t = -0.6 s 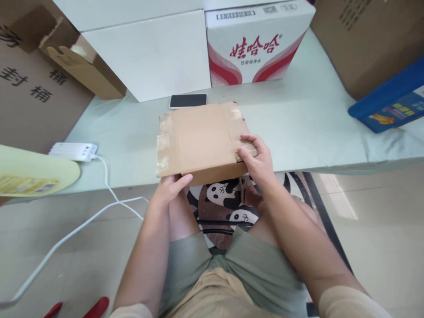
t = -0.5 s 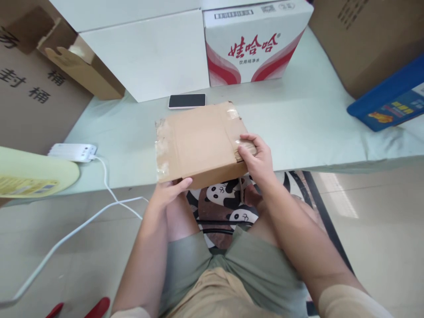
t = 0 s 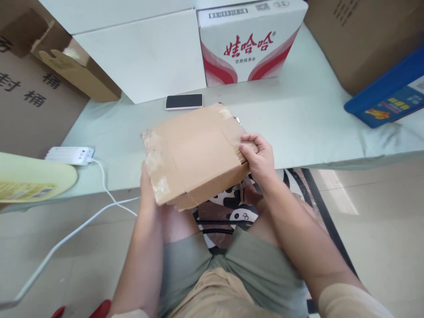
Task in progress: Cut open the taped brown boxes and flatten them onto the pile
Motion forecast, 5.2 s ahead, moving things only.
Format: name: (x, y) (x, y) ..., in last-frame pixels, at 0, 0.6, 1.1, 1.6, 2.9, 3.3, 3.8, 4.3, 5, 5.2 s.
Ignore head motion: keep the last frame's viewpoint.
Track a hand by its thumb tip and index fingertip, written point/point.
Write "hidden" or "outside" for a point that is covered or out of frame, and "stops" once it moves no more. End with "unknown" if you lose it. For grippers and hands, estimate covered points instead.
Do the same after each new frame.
brown cardboard box with tape remnants: (195, 155) (179, 161) (197, 150) (243, 112) (307, 63) stops
brown cardboard box with torn taped seam: (78, 69) (78, 69) (78, 69) (78, 69) (78, 69) (78, 69) (78, 69) (78, 69) (77, 75) (75, 100)
right hand: (238, 146)/(241, 143) (238, 141)/(238, 139) (243, 140)/(241, 139) (267, 131)/(265, 131) unknown

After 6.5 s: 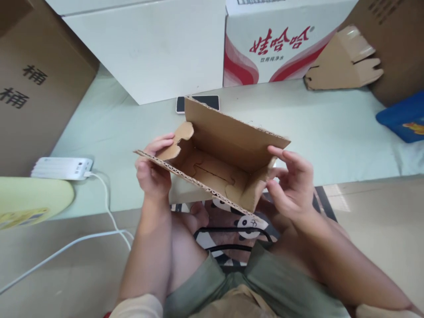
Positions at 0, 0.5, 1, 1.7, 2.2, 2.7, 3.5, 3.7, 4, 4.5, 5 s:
brown cardboard box with torn taped seam: (215, 159) (211, 167) (211, 168) (206, 139) (226, 139) (232, 148) (230, 148) (230, 149) (231, 148) (228, 149) (224, 153)
white utility knife: (264, 139) (264, 139) (264, 139) (264, 139) (264, 139) (264, 139) (264, 139) (264, 139) (264, 139) (266, 145) (280, 144)
left hand: (138, 162)/(173, 149) (159, 149)/(169, 144) (168, 151)/(176, 145) (152, 144)/(153, 141) (189, 145)/(209, 159) (187, 146)/(185, 155) (182, 217)/(190, 199) (187, 170)/(181, 161) (214, 185)/(226, 172) (212, 175)/(223, 169) (210, 184)/(221, 176)
right hand: (265, 180)/(281, 155) (258, 179)/(248, 167) (257, 178)/(248, 167) (255, 172)/(233, 158) (266, 184)/(259, 147) (259, 180)/(244, 155) (260, 179)/(243, 156) (259, 180)/(242, 157) (254, 181)/(239, 158) (263, 155)/(266, 140) (279, 145)/(272, 131)

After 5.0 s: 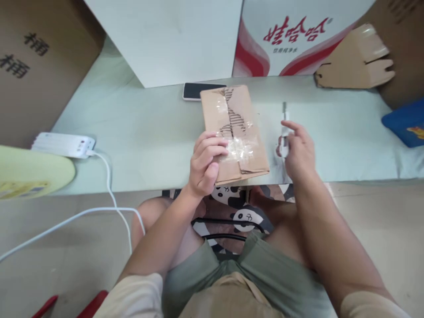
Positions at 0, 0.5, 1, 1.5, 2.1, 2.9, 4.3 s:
white utility knife: (285, 137) (308, 156) (264, 182) (260, 180) (262, 179) (268, 175) (285, 184)
right hand: (284, 137)/(278, 123) (305, 162)/(299, 165) (255, 174)/(251, 180) (252, 172)/(249, 179) (254, 174)/(248, 180) (254, 168)/(249, 174) (262, 176)/(259, 184)

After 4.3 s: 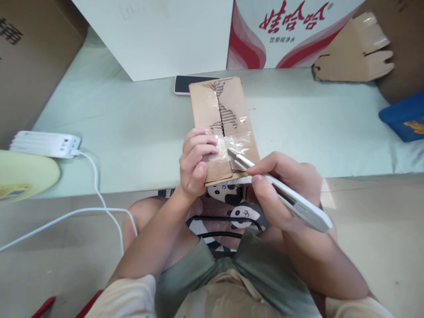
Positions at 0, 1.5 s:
brown cardboard box with torn taped seam: (224, 130) (213, 116)
white utility knife: (278, 188) (317, 149)
left hand: (204, 164)/(219, 156) (188, 152)/(167, 126)
right hand: (255, 177)/(252, 185) (296, 145)/(288, 141)

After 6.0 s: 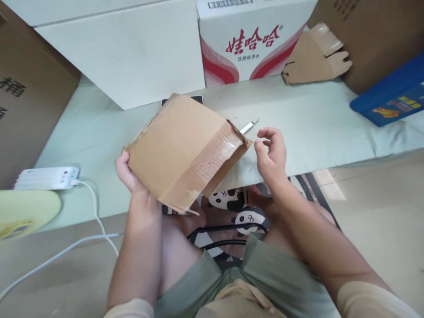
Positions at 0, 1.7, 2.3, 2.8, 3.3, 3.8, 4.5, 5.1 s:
brown cardboard box with torn taped seam: (185, 152) (192, 160) (195, 150) (375, 69) (354, 15) (310, 59) stops
left hand: (126, 150)/(132, 153) (119, 168)/(119, 159) (97, 158)/(135, 141) (97, 153)/(131, 146) (106, 149)/(139, 147) (154, 146)/(151, 146) (49, 188)/(58, 146) (90, 160)/(118, 138)
right hand: (255, 140)/(256, 137) (250, 143)/(253, 133) (259, 139)/(253, 142) (349, 118)/(351, 128) (345, 52)/(354, 58) (259, 116)/(261, 119) (88, 194)/(86, 172) (120, 159)/(120, 146)

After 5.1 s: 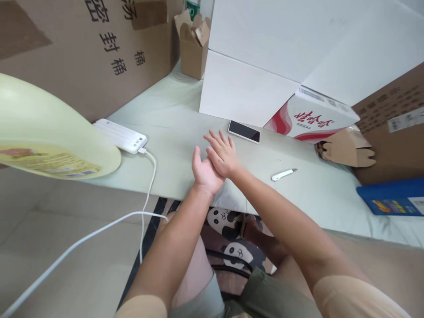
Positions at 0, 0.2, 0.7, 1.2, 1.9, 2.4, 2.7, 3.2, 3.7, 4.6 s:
left hand: (200, 142)/(224, 136) (198, 144)/(225, 139) (212, 142)/(239, 140) (218, 141)/(244, 144) (266, 202)/(270, 190) (265, 201)/(266, 199) (269, 199)/(265, 198) (260, 169)/(257, 170) (252, 162)/(256, 166) (234, 151)/(235, 168)
right hand: (205, 149)/(202, 138) (211, 171)/(210, 151) (251, 206)/(255, 217) (271, 187)/(258, 209) (288, 188)/(257, 181) (281, 188)/(253, 185) (279, 187)/(249, 184) (287, 191)/(257, 187) (275, 199)/(259, 198) (267, 199)/(254, 202)

